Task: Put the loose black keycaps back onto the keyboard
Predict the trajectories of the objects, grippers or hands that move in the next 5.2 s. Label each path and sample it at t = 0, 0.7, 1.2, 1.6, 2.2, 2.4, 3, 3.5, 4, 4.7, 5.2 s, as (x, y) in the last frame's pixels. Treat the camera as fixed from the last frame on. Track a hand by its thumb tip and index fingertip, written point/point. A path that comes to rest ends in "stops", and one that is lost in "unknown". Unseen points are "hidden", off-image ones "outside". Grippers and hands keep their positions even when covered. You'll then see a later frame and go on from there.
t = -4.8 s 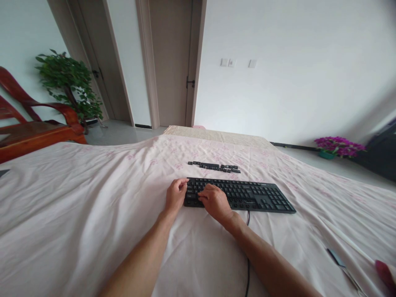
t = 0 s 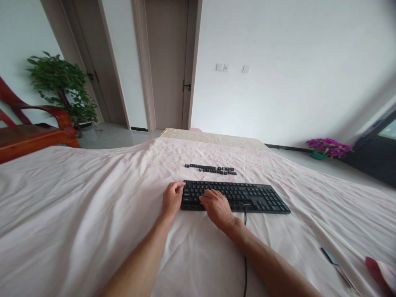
right hand: (202, 202)/(203, 205) (203, 200)/(204, 206) (203, 201)/(202, 204) (203, 201)/(201, 201) (202, 200)/(199, 199) (202, 201)/(199, 202) (202, 203)/(202, 205) (209, 209)/(202, 205) (207, 171)/(205, 170) (201, 168)/(201, 170) (201, 168)/(199, 169)

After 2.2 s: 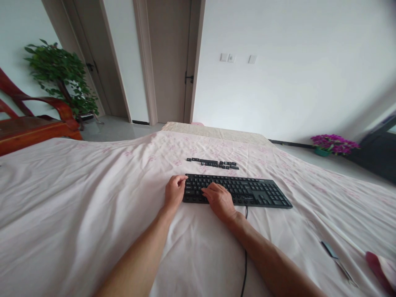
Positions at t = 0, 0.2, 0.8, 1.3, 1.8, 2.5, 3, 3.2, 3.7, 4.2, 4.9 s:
black keycap: (203, 164) (203, 164) (203, 164) (203, 164) (203, 164) (202, 164) (201, 164) (198, 166) (198, 167) (214, 191) (208, 195)
right hand: (205, 194)/(202, 192) (204, 194)/(202, 195) (205, 196)/(204, 197) (211, 202)/(204, 198) (209, 165)/(207, 164) (203, 162)/(203, 163) (203, 162)/(201, 163) (201, 165)/(200, 164) (201, 167)/(199, 166) (216, 192)/(213, 190) (209, 195)/(208, 196)

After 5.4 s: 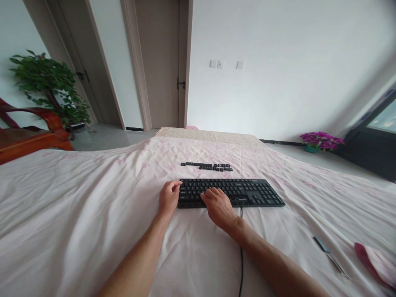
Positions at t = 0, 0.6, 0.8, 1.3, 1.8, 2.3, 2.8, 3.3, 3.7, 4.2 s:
black keycap: (201, 167) (201, 167) (201, 167) (201, 167) (200, 167) (196, 171) (197, 172) (191, 175) (198, 184) (202, 185)
left hand: (178, 186)/(181, 183) (178, 187)/(182, 183) (178, 186)/(182, 183) (178, 186)/(182, 183) (178, 186)/(182, 183) (177, 185)/(182, 183) (177, 186)/(182, 182) (184, 182)/(183, 174) (195, 187)/(197, 181) (198, 188)/(200, 184)
right hand: (206, 200)/(203, 201) (210, 202)/(204, 203) (215, 187)/(208, 186) (207, 169)/(205, 168) (201, 165)/(202, 167) (197, 171)/(196, 170) (198, 174)/(194, 172) (194, 177)/(192, 177) (201, 186)/(199, 188) (202, 190)/(200, 191)

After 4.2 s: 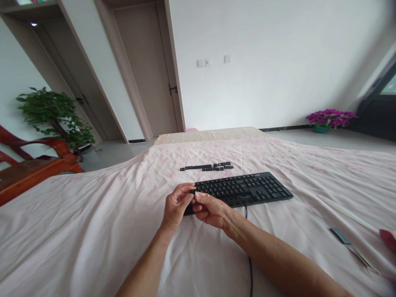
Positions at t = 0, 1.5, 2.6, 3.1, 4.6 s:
black keycap: (193, 191) (194, 198) (193, 195) (193, 195) (208, 201)
left hand: (192, 195)/(194, 189) (196, 201)/(197, 196) (195, 197)/(194, 192) (193, 197)/(193, 193) (178, 195)/(181, 189)
right hand: (195, 196)/(196, 197) (195, 203)/(193, 201) (197, 197)/(199, 200) (197, 196)/(198, 198) (209, 200)/(211, 206)

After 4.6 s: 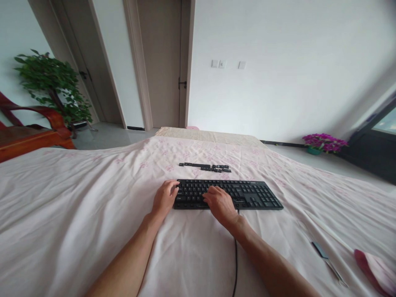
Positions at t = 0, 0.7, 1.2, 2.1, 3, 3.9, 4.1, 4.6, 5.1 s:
black keycap: (202, 169) (202, 169) (202, 169) (201, 170) (196, 168) (196, 183) (195, 185) (212, 196) (210, 199)
right hand: (206, 199)/(207, 204) (207, 207)/(203, 211) (215, 175)/(210, 175) (202, 169)/(201, 170) (197, 169)/(196, 169) (198, 185)/(197, 187) (198, 188)/(196, 189) (215, 197)/(212, 195) (212, 200)/(211, 202)

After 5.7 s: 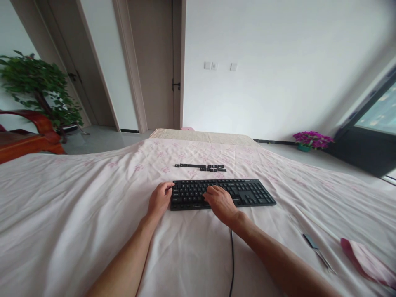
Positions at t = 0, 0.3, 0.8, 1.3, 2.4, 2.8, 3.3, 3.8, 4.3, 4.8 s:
black keycap: (202, 169) (202, 169) (202, 169) (202, 169) (199, 169) (182, 182) (182, 188) (185, 188) (187, 190) (212, 194)
left hand: (169, 190)/(173, 185) (169, 190)/(173, 185) (169, 190)/(174, 184) (169, 189)/(174, 184) (170, 189)/(174, 184) (179, 187)/(180, 181) (181, 190)/(182, 186) (181, 191)/(184, 187) (185, 194)/(186, 187) (177, 191)/(180, 185)
right hand: (206, 199)/(207, 203) (207, 199)/(207, 204) (212, 207)/(207, 208) (207, 169)/(204, 170) (201, 169)/(198, 167) (185, 182)/(184, 181) (184, 187)/(184, 189) (187, 188)/(186, 193) (191, 189)/(189, 191) (215, 195)/(211, 193)

